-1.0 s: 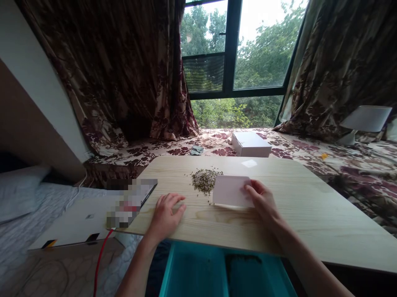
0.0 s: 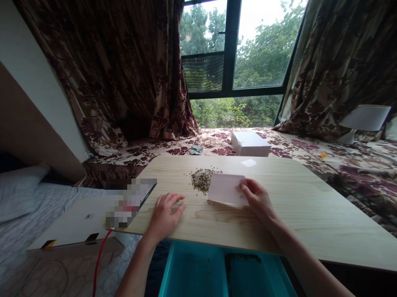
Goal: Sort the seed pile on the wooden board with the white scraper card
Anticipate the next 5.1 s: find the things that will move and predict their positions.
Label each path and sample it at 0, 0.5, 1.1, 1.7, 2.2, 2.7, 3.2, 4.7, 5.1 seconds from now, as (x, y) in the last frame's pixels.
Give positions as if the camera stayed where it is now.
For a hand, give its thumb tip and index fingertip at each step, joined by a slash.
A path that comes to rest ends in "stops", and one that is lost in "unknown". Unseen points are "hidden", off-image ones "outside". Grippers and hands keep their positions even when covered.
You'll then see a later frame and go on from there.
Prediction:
white scraper card: (227, 190) (222, 188) (222, 212) (248, 178) (243, 181) (240, 183) (241, 183) (232, 183) (235, 185)
right hand: (240, 183)/(239, 181) (232, 182)/(231, 182) (228, 195)/(225, 190) (259, 174)/(261, 170) (254, 178)/(256, 173) (251, 179)/(253, 173) (252, 178)/(253, 172) (241, 178)/(242, 172) (244, 178)/(244, 173)

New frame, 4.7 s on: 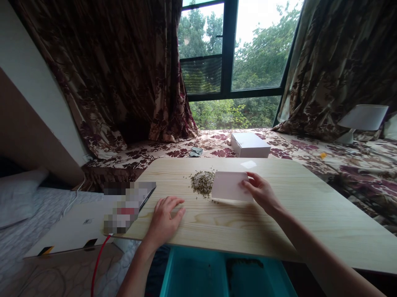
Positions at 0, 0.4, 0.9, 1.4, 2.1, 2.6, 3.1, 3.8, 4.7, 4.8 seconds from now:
white scraper card: (231, 186) (235, 187) (233, 188) (232, 188) (216, 189) (220, 214) (233, 224) (241, 182) (243, 186) (242, 188)
right hand: (241, 180)/(241, 174) (244, 180)/(244, 175) (242, 181)/(242, 175) (241, 181)/(241, 175) (225, 181)/(224, 177) (225, 197)/(223, 192) (246, 205)/(241, 198) (250, 178)/(252, 173) (254, 182)/(254, 176) (254, 183)/(253, 177)

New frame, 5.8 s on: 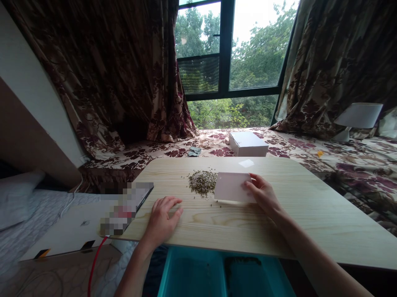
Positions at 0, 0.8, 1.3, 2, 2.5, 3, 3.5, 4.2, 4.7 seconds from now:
white scraper card: (234, 187) (234, 186) (218, 191) (236, 244) (237, 182) (234, 185) (234, 186) (233, 188) (237, 189)
right hand: (245, 180)/(245, 174) (244, 179)/(243, 174) (227, 182)/(226, 178) (244, 215)/(238, 209) (248, 176)/(249, 171) (244, 179)/(244, 174) (245, 181)/(245, 176) (242, 181)/(243, 175) (248, 182)/(247, 176)

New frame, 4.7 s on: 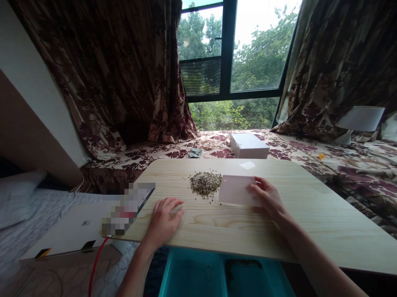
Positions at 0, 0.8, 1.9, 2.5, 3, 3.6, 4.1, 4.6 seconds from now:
white scraper card: (238, 191) (232, 190) (217, 190) (221, 206) (238, 238) (241, 183) stops
right hand: (250, 185)/(248, 178) (242, 183)/(243, 178) (225, 181)/(225, 177) (227, 192)/(224, 189) (245, 209)/(240, 204) (253, 179)/(255, 173) (254, 179)/(255, 173) (250, 180)/(252, 174)

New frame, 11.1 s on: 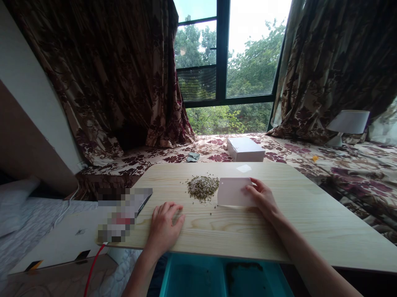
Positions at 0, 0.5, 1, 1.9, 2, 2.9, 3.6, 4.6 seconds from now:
white scraper card: (236, 192) (234, 193) (233, 193) (232, 194) (232, 194) (221, 199) (241, 243) (231, 190)
right hand: (246, 185)/(245, 179) (245, 184)/(244, 178) (242, 184)/(242, 179) (241, 185)/(241, 179) (241, 185)/(241, 179) (230, 190)/(228, 186) (245, 216)/(239, 211) (241, 185)/(243, 180)

